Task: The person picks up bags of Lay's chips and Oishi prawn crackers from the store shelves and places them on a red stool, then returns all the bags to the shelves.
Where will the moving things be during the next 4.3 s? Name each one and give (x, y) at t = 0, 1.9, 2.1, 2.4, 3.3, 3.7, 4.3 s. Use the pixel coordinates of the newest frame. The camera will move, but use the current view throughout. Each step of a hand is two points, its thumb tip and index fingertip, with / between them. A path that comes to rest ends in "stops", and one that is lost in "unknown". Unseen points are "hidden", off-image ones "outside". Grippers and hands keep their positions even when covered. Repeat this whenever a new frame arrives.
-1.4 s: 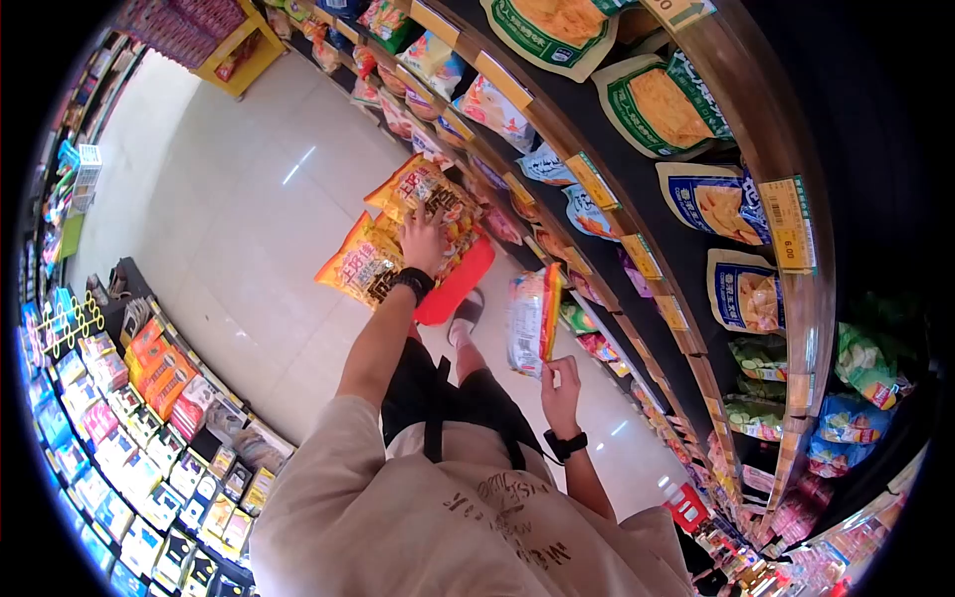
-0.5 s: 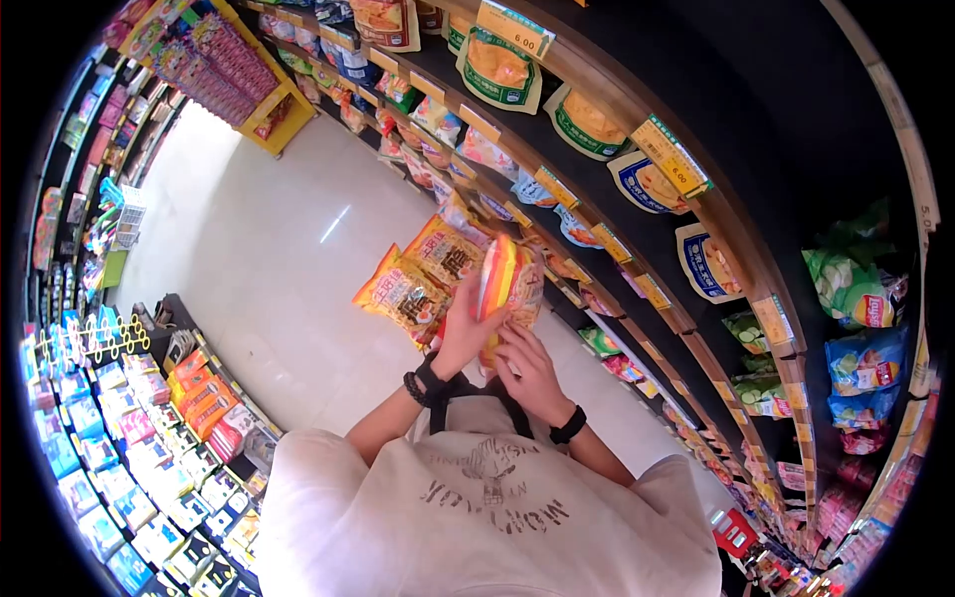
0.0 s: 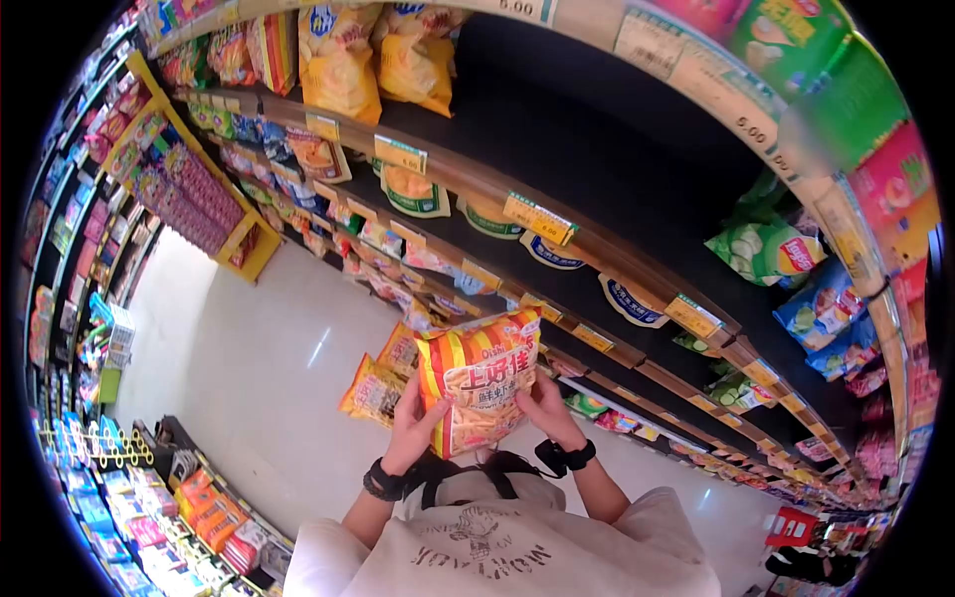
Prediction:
red-striped Oishi prawn cracker bag: (479, 381) hidden hidden hidden hidden hidden (561, 49)
yellow Oishi prawn cracker bag: (375, 393) (375, 393) (375, 393) (374, 392) (374, 391) (377, 389) (394, 388)

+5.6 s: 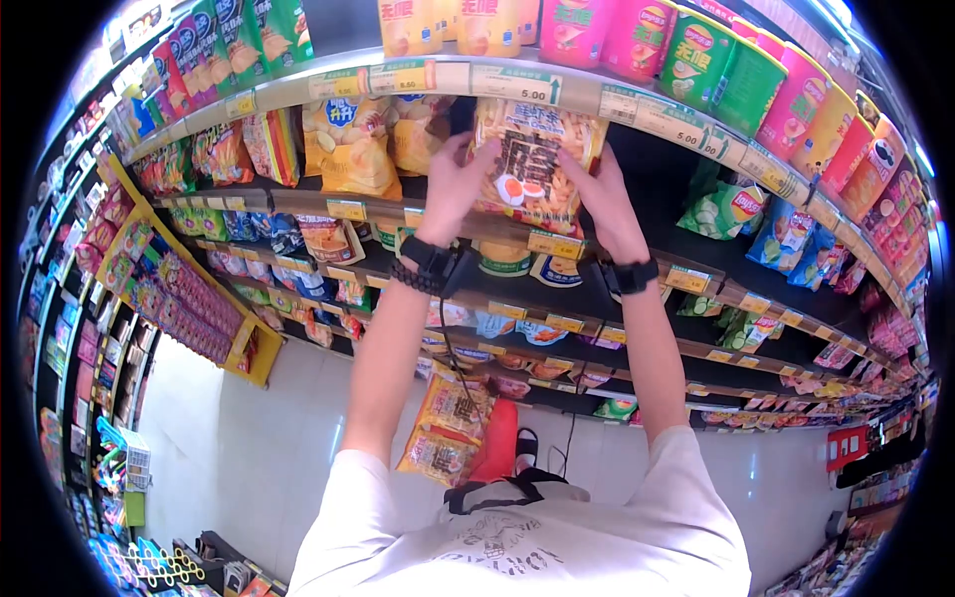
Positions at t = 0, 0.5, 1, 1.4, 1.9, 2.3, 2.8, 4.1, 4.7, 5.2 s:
yellow Oishi prawn cracker bag: (533, 161) (517, 145) (507, 149) stops
yellow Oishi prawn cracker bag: (439, 452) (439, 452) (439, 452) (439, 452) (439, 452) (439, 452) (432, 458) (449, 401) (622, 247) (640, 170)
left hand: (494, 143)/(483, 137) (483, 136)/(477, 127) (514, 286)/(513, 274) (519, 387)/(517, 373) (473, 505)/(468, 496) (459, 511)/(453, 510) (440, 466)/(430, 477) (456, 438)/(432, 426) (583, 310)/(564, 273) (619, 201)/(611, 178)
right hand: (562, 153)/(571, 134) (537, 137)/(549, 121) (535, 318)/(541, 285) (504, 404)/(493, 382) (494, 423)/(489, 419) (468, 458)/(462, 451) (442, 453)/(441, 437) (473, 404)/(463, 378) (650, 270)/(653, 249) (672, 167)/(669, 155)

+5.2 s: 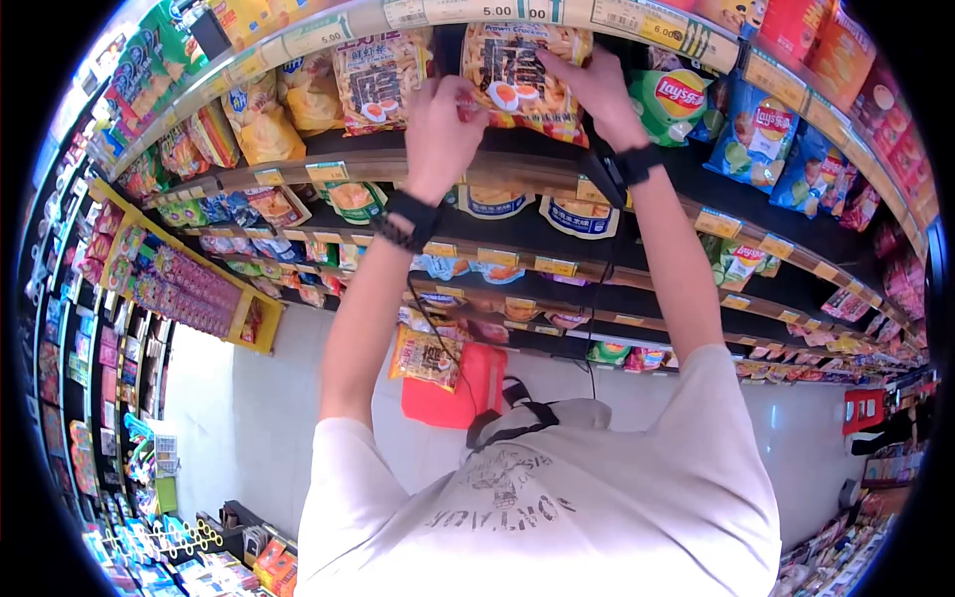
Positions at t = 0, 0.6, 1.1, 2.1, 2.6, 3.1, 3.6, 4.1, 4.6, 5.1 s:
yellow Oishi prawn cracker bag: (525, 75) (525, 85) (520, 75) (509, 56) (509, 56) (509, 56) (509, 56) (509, 56) hidden hidden
yellow Oishi prawn cracker bag: (427, 357) (427, 357) (427, 357) (427, 357) (426, 360) (425, 369) (392, 359) (423, 225) (505, 98) (518, 75)
left hand: (481, 110)/(466, 88) (491, 101)/(493, 88) unknown
right hand: (541, 58)/(547, 48) (519, 43)/(518, 34) unknown

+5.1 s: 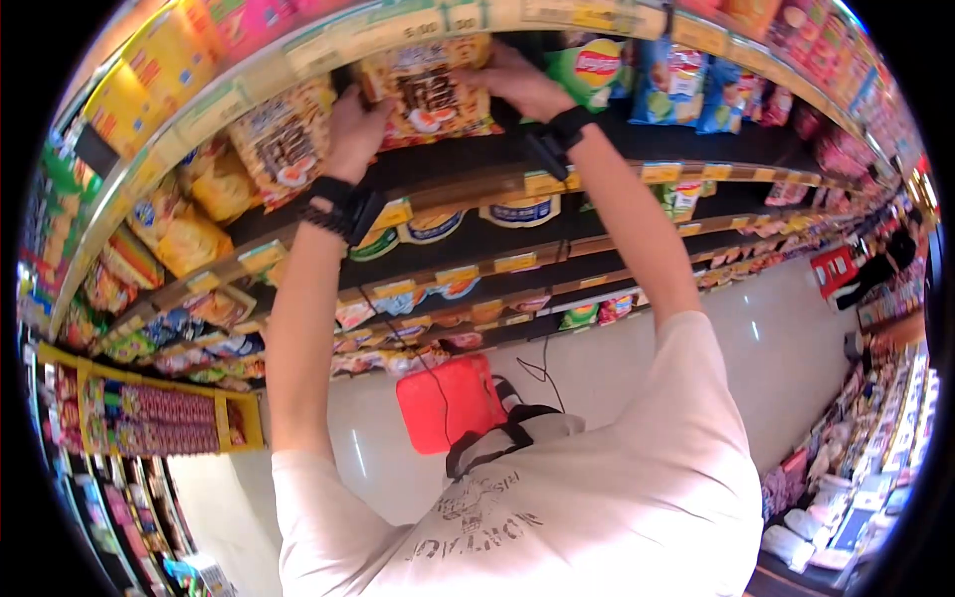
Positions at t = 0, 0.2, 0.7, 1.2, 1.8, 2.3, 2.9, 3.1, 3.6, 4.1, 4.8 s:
yellow Oishi prawn cracker bag: (428, 91) (439, 110) (426, 94) stops
yellow Oishi prawn cracker bag: (414, 360) (414, 360) (414, 360) (414, 360) (413, 360) (400, 355) (422, 477) (390, 460) (364, 324) (287, 169) (287, 151)
left hand: (391, 98)/(375, 89) (381, 109)/(357, 93) (353, 491)/(349, 480) (402, 419)/(394, 415) (418, 390)/(391, 393) (417, 393)/(390, 394) (385, 489)/(396, 469) (359, 486)/(363, 465) (349, 387)/(304, 348) (262, 178)/(242, 167) (274, 183)/(251, 165)
right hand: (455, 78)/(448, 51) (458, 86)/(457, 54) (463, 381)/(455, 371) (421, 384)/(420, 377) (415, 365)/(409, 354) (403, 363)/(394, 357) (412, 467)/(390, 449) (384, 454)/(373, 431) (404, 362)/(395, 327) (309, 196)/(328, 134) (307, 193)/(329, 142)

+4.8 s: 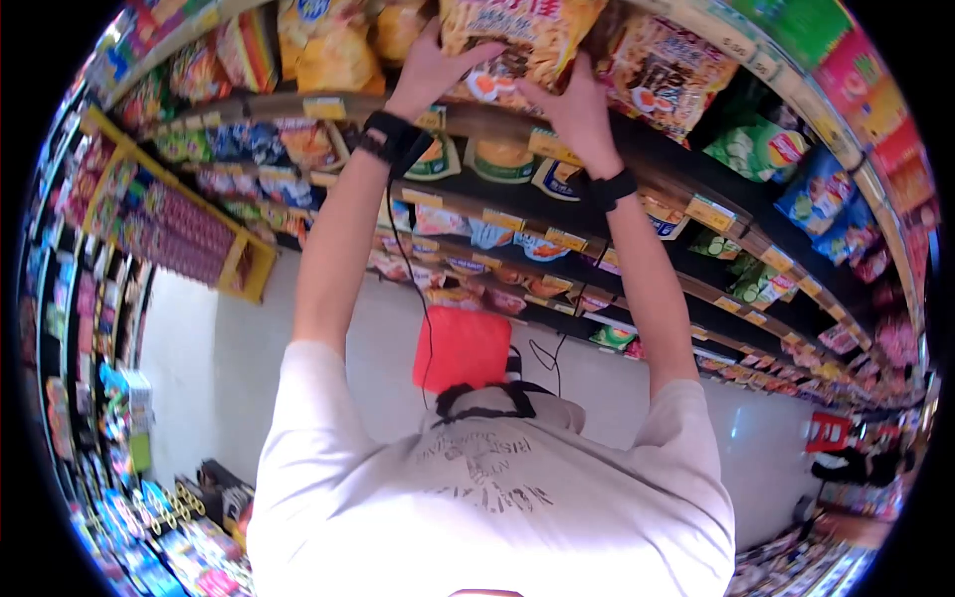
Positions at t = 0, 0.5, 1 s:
yellow Oishi prawn cracker bag: (512, 37) (511, 21) (501, 70)
left hand: (498, 54)/(474, 24) (501, 23)/outside (479, 34)/outside
right hand: (522, 84)/(562, 57) (511, 47)/(561, 5) (521, 62)/(573, 17)

